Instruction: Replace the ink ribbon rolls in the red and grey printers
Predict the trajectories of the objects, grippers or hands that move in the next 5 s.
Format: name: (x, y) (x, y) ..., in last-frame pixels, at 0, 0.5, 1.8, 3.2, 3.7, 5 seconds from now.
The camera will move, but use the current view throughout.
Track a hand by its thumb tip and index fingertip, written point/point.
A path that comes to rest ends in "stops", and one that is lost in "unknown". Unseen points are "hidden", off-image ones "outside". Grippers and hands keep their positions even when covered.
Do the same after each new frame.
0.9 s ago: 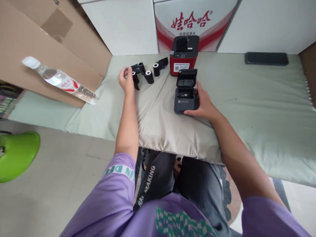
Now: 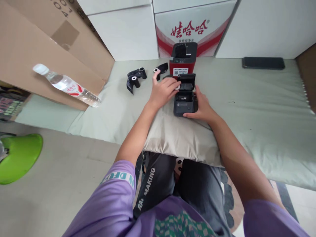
small grey printer: (185, 103) (185, 105) (185, 104) (185, 105) (184, 105) (210, 74)
black ribbon roll: (177, 86) (190, 94) (187, 95) (188, 95) hidden hidden
left hand: (178, 88)/(181, 84) (188, 97)/(193, 93) (178, 84)/(179, 82) (182, 96)/(185, 87) (180, 92)/(182, 87) (172, 57)/(177, 59)
right hand: (182, 117)/(194, 84) (182, 117)/(193, 83) (198, 94)/(201, 77) (191, 96)/(195, 86) (174, 113)/(197, 90) (182, 72)/(192, 58)

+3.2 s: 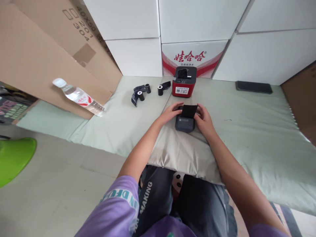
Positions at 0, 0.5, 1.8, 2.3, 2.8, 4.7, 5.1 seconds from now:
small grey printer: (186, 120) (185, 120) (208, 94) stops
red printer with black lid: (184, 82) (184, 82) (184, 82) (185, 95) (186, 106) (185, 110) (185, 109)
black and white ribbon roll: hidden hidden hidden hidden hidden (185, 98) (174, 91)
left hand: (183, 112)/(185, 104) (181, 108)/(183, 103) (174, 77)/(179, 79) (171, 95)/(172, 100) (171, 105)/(172, 108) (179, 100)/(181, 94) (172, 84)/(175, 83)
right hand: (191, 112)/(195, 103) (175, 127)/(197, 107) (183, 90)/(192, 79) (185, 110)/(194, 93) (186, 121)/(194, 107) (198, 113)/(196, 110) (199, 113)/(196, 110)

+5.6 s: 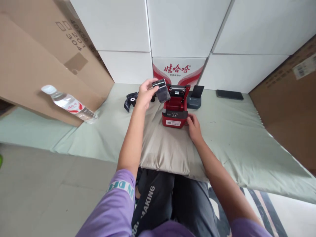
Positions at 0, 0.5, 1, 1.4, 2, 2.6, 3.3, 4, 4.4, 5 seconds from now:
black ribbon roll: (153, 96) (153, 96) (153, 96) (153, 96) (153, 96) (153, 96) (151, 90) (171, 94) (177, 106) (176, 110)
black and white ribbon roll: (159, 85) (149, 83) (147, 85) (139, 89) (143, 97) (146, 97) stops
left hand: (162, 84)/(158, 79) (151, 81)/(150, 77) (147, 84)/(146, 82) (140, 88)/(136, 87) (148, 95)/(147, 95) (154, 97)/(153, 92) (158, 91)/(153, 87) (175, 98)/(176, 93) (178, 103)/(181, 102) (178, 102)/(175, 109)

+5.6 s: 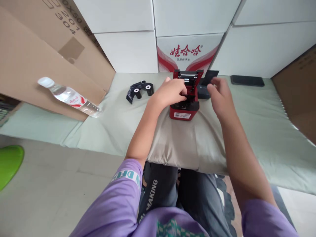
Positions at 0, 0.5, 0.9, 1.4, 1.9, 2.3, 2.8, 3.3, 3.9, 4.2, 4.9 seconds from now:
red printer with black lid: (184, 105) (184, 103) (185, 103) (185, 102) (185, 102) (184, 101) (184, 101) (184, 101) (182, 99) (181, 96) (181, 82)
left hand: (184, 97)/(183, 102) (185, 95)/(184, 98) (188, 88)/(186, 91) (175, 97)/(177, 82) (176, 99)/(180, 94) (179, 101)/(174, 104) (182, 103)/(176, 101) (181, 110)/(178, 102) (180, 99)/(176, 100) unknown
right hand: (205, 84)/(207, 80) (194, 75)/(193, 79) (189, 100)/(187, 84) (190, 97)/(188, 83) (190, 98)/(189, 88) (187, 100)/(189, 101) (185, 94)/(187, 103) (184, 94)/(185, 102) (190, 111)/(185, 88) (187, 109)/(183, 86) unknown

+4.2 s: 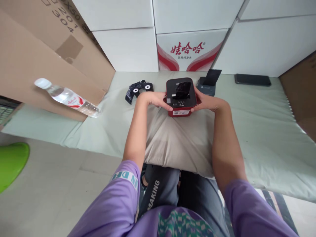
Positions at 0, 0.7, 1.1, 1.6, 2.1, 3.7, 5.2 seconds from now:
small grey printer: (206, 88) (206, 88) (205, 86) (211, 83) (191, 119) stops
red printer with black lid: (181, 97) (181, 82) stops

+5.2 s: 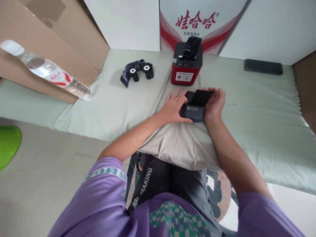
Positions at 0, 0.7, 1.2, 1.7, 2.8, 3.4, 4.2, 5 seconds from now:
black ribbon roll: hidden hidden hidden (194, 101) (192, 100) (192, 100) (194, 99) (206, 88)
left hand: (191, 122)/(187, 105) (182, 95)/(186, 87) (184, 101)/(186, 100) (185, 98)/(187, 92) (190, 112)/(192, 112) (190, 111)/(192, 111) (188, 107)/(194, 94) (187, 99)/(192, 89)
right hand: (224, 85)/(211, 90) (220, 85)/(207, 92) (217, 89)/(201, 91) (210, 89)/(199, 90) (195, 99)/(196, 99) (191, 104)/(194, 100) (190, 105)/(193, 100) (205, 94)/(207, 92)

